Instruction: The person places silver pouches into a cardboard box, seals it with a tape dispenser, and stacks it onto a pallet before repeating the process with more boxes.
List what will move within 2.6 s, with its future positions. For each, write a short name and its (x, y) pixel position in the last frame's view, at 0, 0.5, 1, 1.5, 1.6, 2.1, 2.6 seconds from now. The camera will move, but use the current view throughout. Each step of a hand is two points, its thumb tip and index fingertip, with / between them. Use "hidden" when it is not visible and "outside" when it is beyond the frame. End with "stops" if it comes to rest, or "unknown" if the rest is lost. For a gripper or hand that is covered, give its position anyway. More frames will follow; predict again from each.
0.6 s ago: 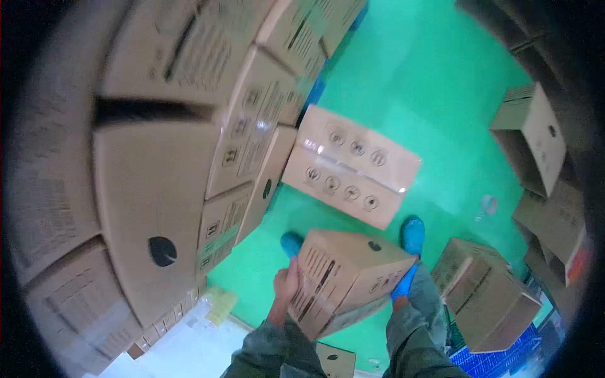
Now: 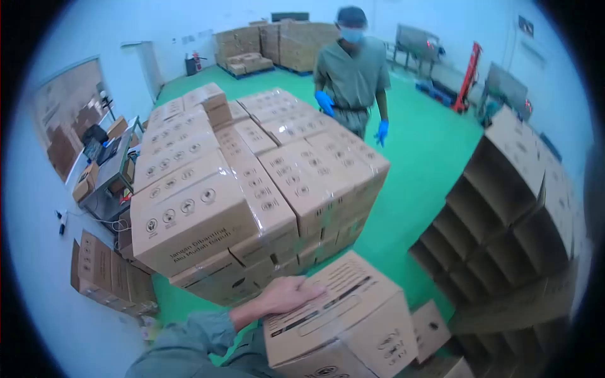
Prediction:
sealed cardboard box: (340, 319) (325, 138) (245, 127) (245, 127) (245, 127) hidden hidden
left hand: (318, 289)/(305, 288) (249, 42)/(258, 59) (218, 135)/(222, 135) (314, 187)/(317, 181) (334, 202)/(336, 196) (289, 305)/(284, 301) (305, 290)/(296, 282)

